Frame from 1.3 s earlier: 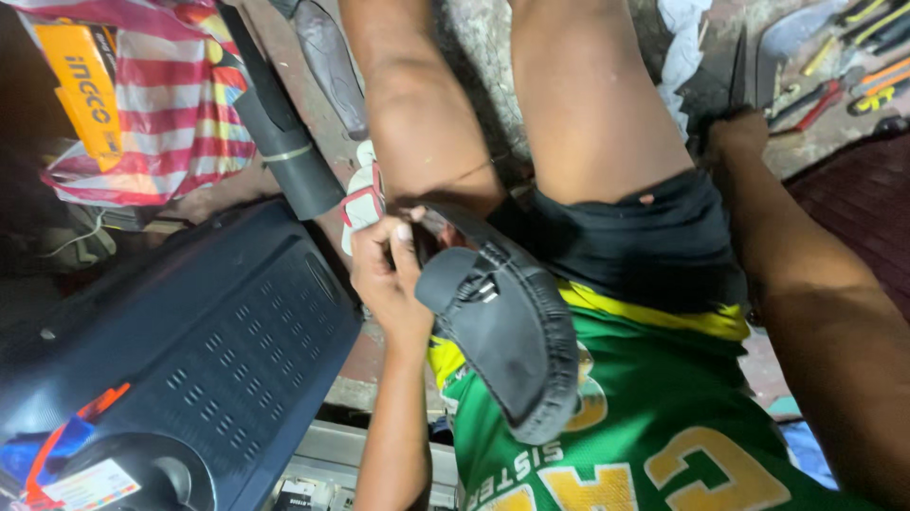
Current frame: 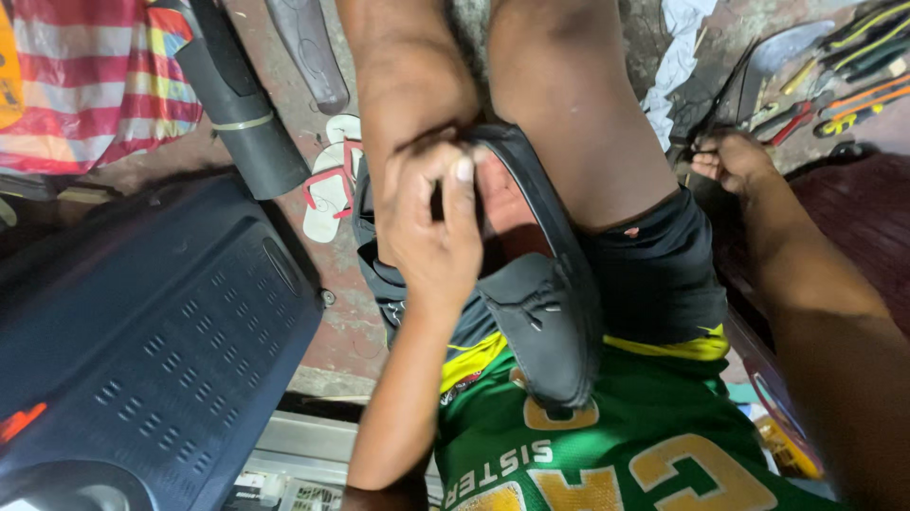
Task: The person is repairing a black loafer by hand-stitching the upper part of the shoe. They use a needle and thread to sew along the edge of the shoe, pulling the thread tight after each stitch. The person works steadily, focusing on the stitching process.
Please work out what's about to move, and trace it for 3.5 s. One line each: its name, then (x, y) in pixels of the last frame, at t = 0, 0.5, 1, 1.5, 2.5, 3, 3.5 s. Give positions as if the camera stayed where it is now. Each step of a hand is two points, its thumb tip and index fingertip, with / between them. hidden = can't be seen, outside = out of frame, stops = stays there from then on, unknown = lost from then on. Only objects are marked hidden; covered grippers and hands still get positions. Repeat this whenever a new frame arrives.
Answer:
black loafer: (529, 270) (542, 288) (561, 296) (585, 301) (592, 295) (590, 283) (583, 288)
large dark metal scissors: (722, 102) (761, 73) (797, 170) (689, 268) (691, 239) (707, 265) (780, 115)
left hand: (456, 162)/(451, 161) (472, 190)/(477, 192) (500, 183)/(511, 178) (549, 188)/(560, 181) (555, 183)/(569, 181) (539, 167)/(552, 167) (538, 191)/(535, 118)
right hand: (694, 125)/(684, 129) (757, 87)/(753, 112) (834, 248)/(859, 265) (721, 348)/(762, 371) (708, 305)/(744, 321) (785, 343)/(806, 341) (731, 210)/(674, 139)

